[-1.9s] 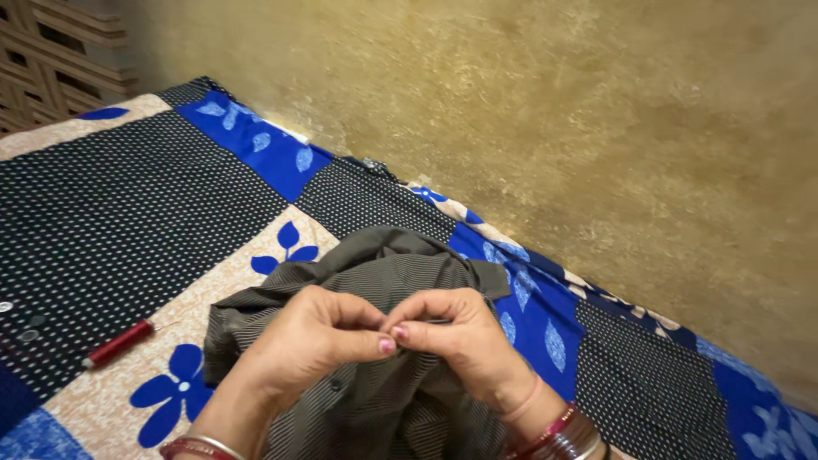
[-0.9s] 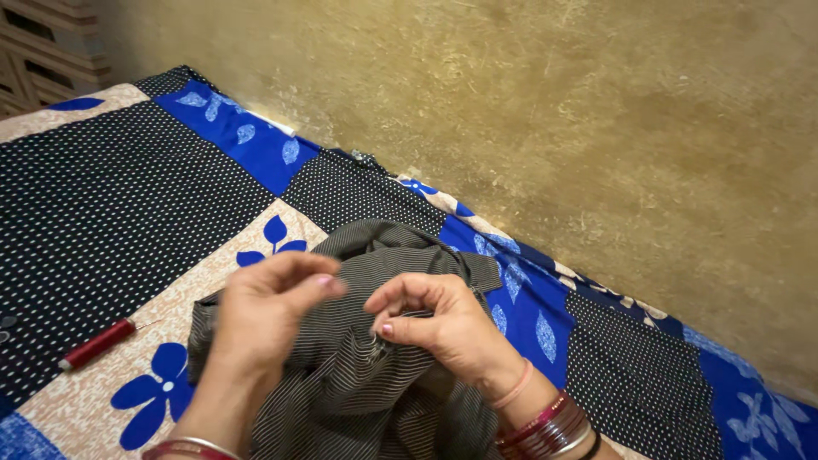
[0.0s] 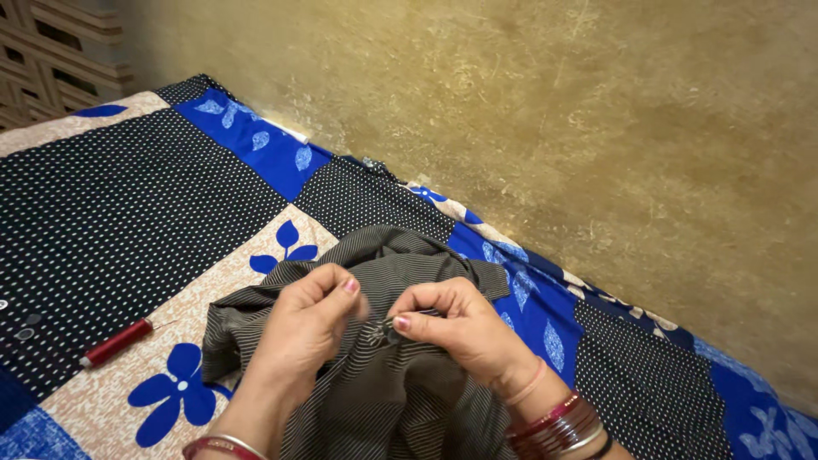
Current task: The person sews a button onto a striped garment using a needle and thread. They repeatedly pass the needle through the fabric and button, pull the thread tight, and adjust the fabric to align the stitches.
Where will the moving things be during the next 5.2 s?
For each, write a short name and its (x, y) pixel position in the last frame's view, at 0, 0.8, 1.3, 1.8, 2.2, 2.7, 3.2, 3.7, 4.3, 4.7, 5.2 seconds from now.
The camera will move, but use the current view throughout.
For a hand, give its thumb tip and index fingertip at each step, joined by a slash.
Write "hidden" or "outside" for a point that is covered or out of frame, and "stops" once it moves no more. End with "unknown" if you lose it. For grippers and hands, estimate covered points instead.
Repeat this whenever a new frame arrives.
threaded sewing needle: (358, 294) (380, 317) (364, 315) hidden hidden hidden hidden hidden hidden hidden hidden
small dark button: (390, 330) (391, 330) (389, 352) hidden hidden hidden hidden hidden hidden (402, 314) (402, 314)
left hand: (359, 282)/(366, 296) (380, 286)/(376, 296) (348, 301)/(351, 288) (355, 324)/(353, 309) (336, 312)/(342, 295) (376, 303)/(390, 266) (377, 295)/(379, 315) (346, 296)/(342, 293) (349, 289)/(348, 288) (259, 262)/(256, 263) (147, 221)/(139, 232)
right hand: (401, 324)/(394, 330) (399, 332)/(396, 329) (391, 357)/(389, 349) (395, 330)/(383, 323) (401, 331)/(389, 317) (408, 345)/(402, 346) (406, 330)/(407, 336) (431, 293)/(427, 303) (380, 282)/(378, 295) (449, 258)/(447, 272) (441, 276)/(436, 277)

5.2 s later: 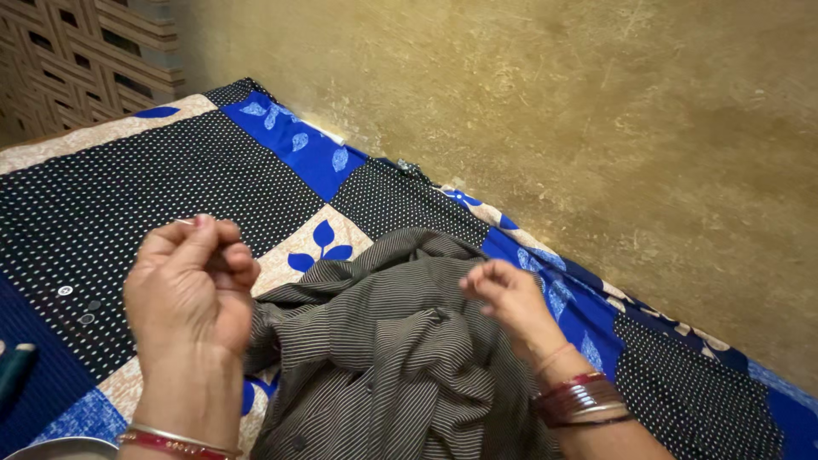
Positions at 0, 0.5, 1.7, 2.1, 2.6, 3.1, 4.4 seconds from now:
dark striped shirt: (396, 351) (401, 344) (427, 331) (422, 333) (418, 335) (419, 336) (427, 336)
threaded sewing needle: hidden hidden (472, 286) (495, 398) (469, 337) (491, 328) (439, 269)
small dark button: (433, 316) (444, 313) (529, 379) (510, 380) (490, 338) hidden (502, 336)
left hand: (206, 216)/(200, 226) (340, 257)/(347, 251) (456, 295)/(457, 294) (482, 397)/(483, 385) (460, 344)/(458, 339) (472, 326)/(473, 334) (425, 271)/(438, 275)
right hand: (474, 278)/(469, 278) (454, 313)/(452, 310) (533, 332)/(531, 341) (540, 343)/(545, 340) (514, 366)/(499, 354) (530, 345)/(518, 334) (517, 327)/(498, 324)

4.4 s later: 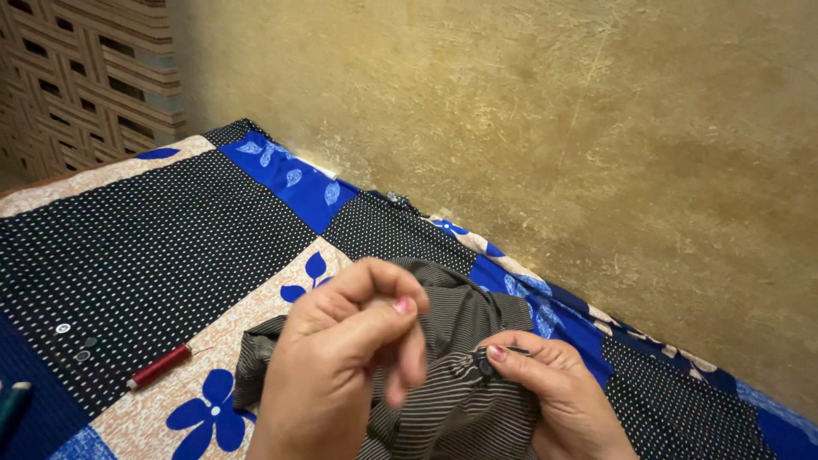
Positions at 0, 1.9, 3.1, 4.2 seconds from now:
threaded sewing needle: (419, 302) hidden (494, 374) (459, 362)
small dark button: (483, 364) (511, 358) (516, 369) (478, 365)
left hand: (406, 304)/(418, 308) (8, 310)/(5, 306) (467, 381)/(484, 372) (451, 376)/(452, 371)
right hand: (499, 356)/(482, 353) (526, 350)/(511, 348) (531, 351)/(508, 356) (486, 373)/(487, 366)

